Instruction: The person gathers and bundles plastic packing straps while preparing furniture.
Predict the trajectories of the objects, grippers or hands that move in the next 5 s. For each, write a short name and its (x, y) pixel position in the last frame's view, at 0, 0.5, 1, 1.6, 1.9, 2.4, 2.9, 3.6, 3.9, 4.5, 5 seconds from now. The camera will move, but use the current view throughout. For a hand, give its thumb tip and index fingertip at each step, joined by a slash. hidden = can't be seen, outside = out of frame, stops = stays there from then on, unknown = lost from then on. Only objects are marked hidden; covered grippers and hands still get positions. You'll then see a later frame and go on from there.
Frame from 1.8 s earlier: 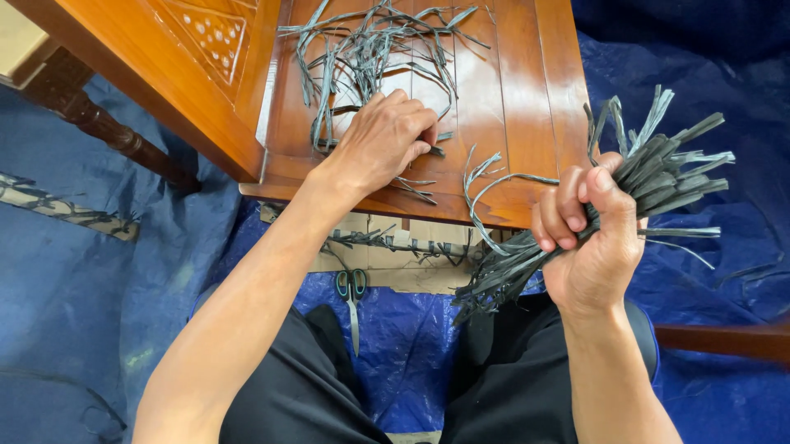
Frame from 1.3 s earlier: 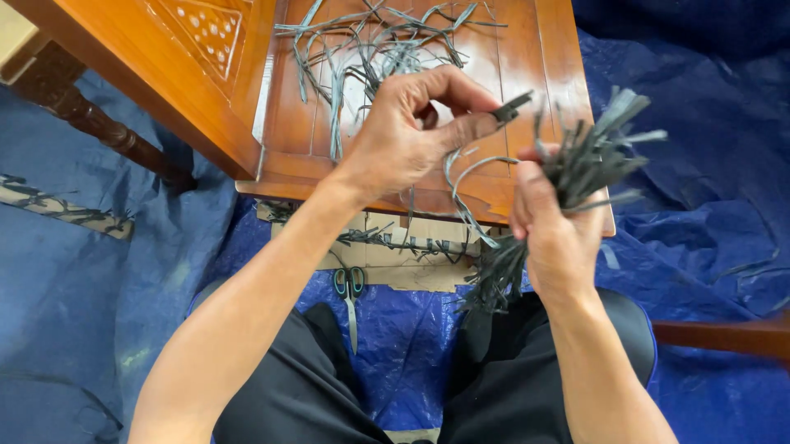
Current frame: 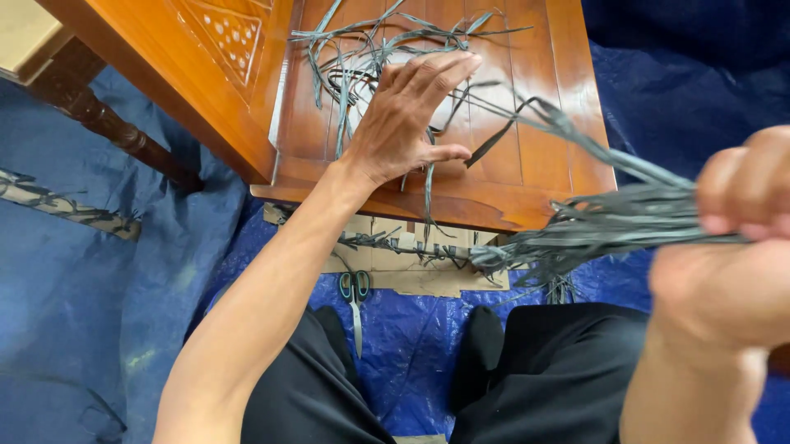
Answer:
bundle of grey plastic straps: (691, 216) (676, 258) (661, 302) (570, 196) (573, 186) (597, 184) (560, 196) (651, 189) (620, 195) (535, 200) (544, 202)
left hand: (473, 167)/(475, 61) (452, 78)/(440, 36) (419, 81)/(409, 88) (438, 52)/(419, 62) (535, 160)/(520, 153) (495, 150)/(475, 121) (532, 188)/(553, 145) (435, 109)/(442, 86) (433, 126)/(426, 114) (494, 160)/(488, 156) (472, 267)/(468, 259)

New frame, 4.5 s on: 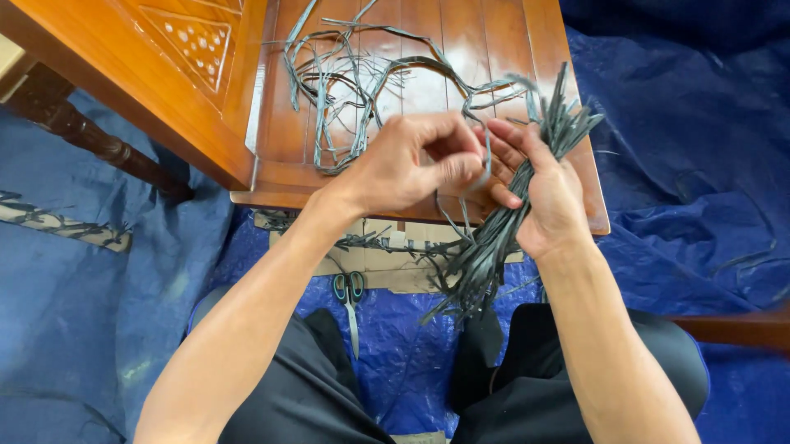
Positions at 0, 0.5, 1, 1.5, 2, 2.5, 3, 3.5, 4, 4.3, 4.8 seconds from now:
bundle of grey plastic straps: (518, 191) (527, 192) (556, 179) (532, 183) (533, 175) (597, 166) (583, 168) (566, 164) (671, 213) (661, 239) (593, 186)
left hand: (471, 154)/(466, 151) (458, 262)/(454, 254) (463, 258)/(466, 247) (474, 127)/(474, 92) (487, 126)/(484, 119) (478, 134)/(482, 123) (507, 142)/(506, 101) (550, 155)/(564, 111) (366, 85)/(367, 71) (364, 85)/(362, 57) (358, 68)/(377, 53)
right hand: (536, 123)/(498, 129) (533, 122)/(506, 122) (568, 104)/(549, 124) (515, 130)/(494, 158) (512, 128)/(500, 124) (630, 97)/(595, 162) (605, 104)/(580, 145) (601, 104)/(565, 132) (763, 101)/(676, 142) (724, 133)/(719, 192) (591, 143)/(610, 177)

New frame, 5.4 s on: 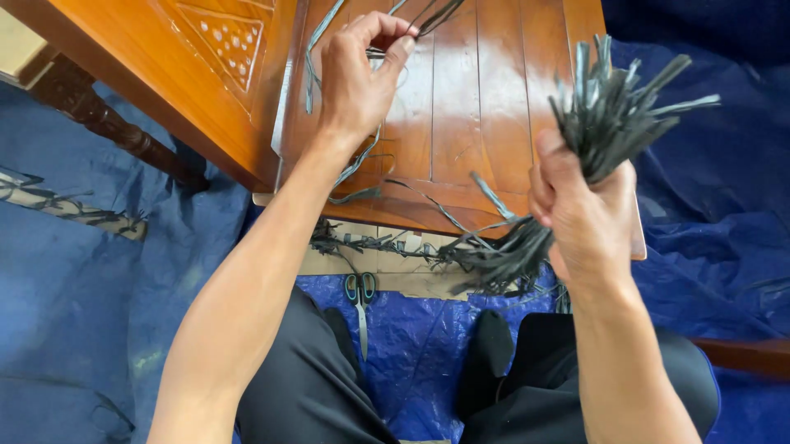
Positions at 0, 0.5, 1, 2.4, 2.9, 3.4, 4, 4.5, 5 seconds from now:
bundle of grey plastic straps: (568, 179) (537, 176) (567, 183) (591, 184) (648, 248) (719, 330) (534, 206) (555, 208) (540, 206)
wavy grey plastic strap: hidden (362, 51) (362, 51) (362, 51) (362, 51) (381, 36) (522, 156) (527, 207) (510, 203)
left hand: (411, 44)/(410, 41) (497, 144)/(499, 127) (388, 95)/(368, 105) (458, 75)/(456, 68) (398, 42)/(399, 36) (367, 60)/(359, 61) (527, 210)/(517, 201) (477, 271)/(470, 258) (482, 192)/(467, 191)
right hand: (548, 135)/(557, 168) (513, 127)/(510, 129) (588, 116)/(570, 135) (621, 109)/(585, 135) unknown

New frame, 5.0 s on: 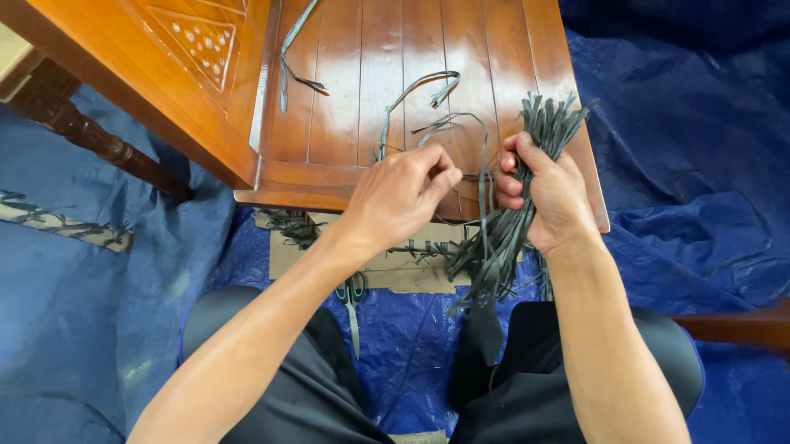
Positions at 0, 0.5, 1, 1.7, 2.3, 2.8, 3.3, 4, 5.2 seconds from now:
bundle of grey plastic straps: (518, 191) (523, 193) (530, 197) (691, 272) (686, 254) (676, 259) (661, 349) (557, 193) (454, 174)
left hand: (460, 180)/(447, 180) (482, 152)/(464, 139) (505, 142)/(494, 140) (419, 139)/(414, 127) (388, 54)/(384, 55) (411, 98)/(415, 107) (697, 203)/(698, 210) (340, 54)/(316, 37) (456, 258)/(429, 185)
right hand: (521, 136)/(511, 146) (523, 139)/(510, 150) (538, 131)/(515, 142) outside/(780, 282) (783, 122)/(726, 195) (778, 129)/(738, 188) outside (582, 108)/(560, 142) (492, 101)/(451, 142)

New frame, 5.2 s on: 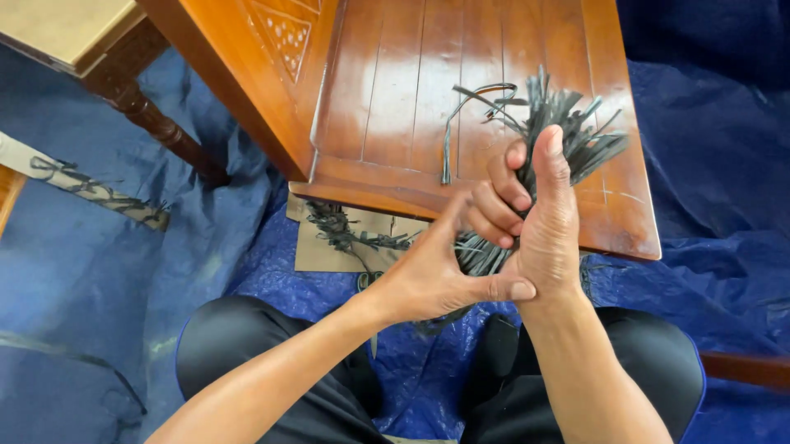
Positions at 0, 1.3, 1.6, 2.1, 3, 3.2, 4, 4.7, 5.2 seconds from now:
bundle of grey plastic straps: (525, 197) (474, 173) (326, 170) (391, 124) (483, 147) (483, 152) (479, 148) (444, 130) (471, 163)
hooked grey plastic strap: (464, 102) (464, 102) (464, 102) (465, 93) (479, 98) (470, 112) (473, 115) (477, 117) (507, 132)
left hand: (520, 280)/(493, 205) (435, 216)/(438, 238) (306, 114)/(339, 160) (417, 69)/(422, 100) (493, 138)/(498, 109) (496, 150)/(499, 119) (521, 130)/(505, 105) (474, 110)/(468, 102) (505, 154)/(500, 147)
right hand: (575, 131)/(524, 166) (601, 108)/(548, 128) (484, 114)/(472, 89) (484, 117)/(491, 117) (528, 124)/(513, 137) (517, 120)/(505, 129) (532, 113)/(514, 132) (489, 153)/(491, 141) (527, 105)/(531, 108)

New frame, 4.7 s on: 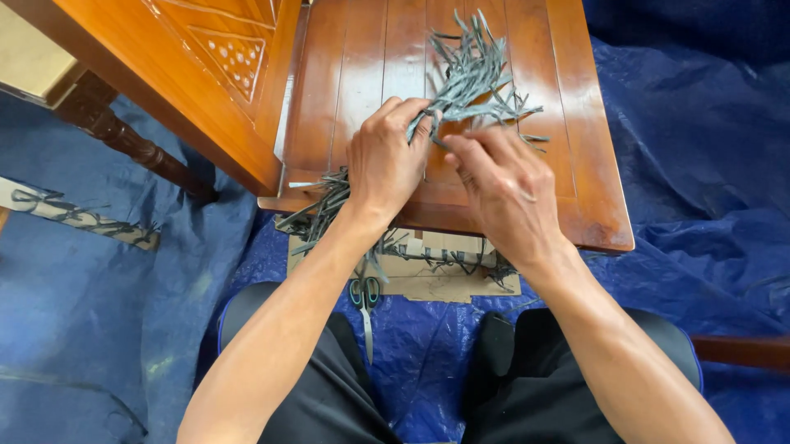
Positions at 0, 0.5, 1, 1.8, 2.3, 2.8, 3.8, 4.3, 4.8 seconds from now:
bundle of grey plastic straps: (407, 136) (437, 167) (431, 149) (433, 159) (431, 163) (426, 159) stops
hooked grey plastic strap: (437, 121) (468, 134) (453, 106) (477, 135) (466, 134) (471, 137) (468, 126) (460, 123) (458, 131)
left hand: (434, 114)/(429, 106) (468, 155)/(464, 148) (467, 140)/(454, 146) (464, 151)/(460, 149) (475, 160)/(458, 142) (468, 151)/(458, 143) (459, 142)/(453, 97) (447, 137)/(448, 128) (442, 129)/(440, 136)
right hand: (451, 156)/(452, 144) (483, 106)/(488, 108) (500, 93)/(529, 72) (478, 118)/(480, 123) (472, 117)/(482, 130) (470, 120)/(474, 129) (468, 125)/(459, 129) (478, 122)/(459, 134) (457, 135)/(470, 127)

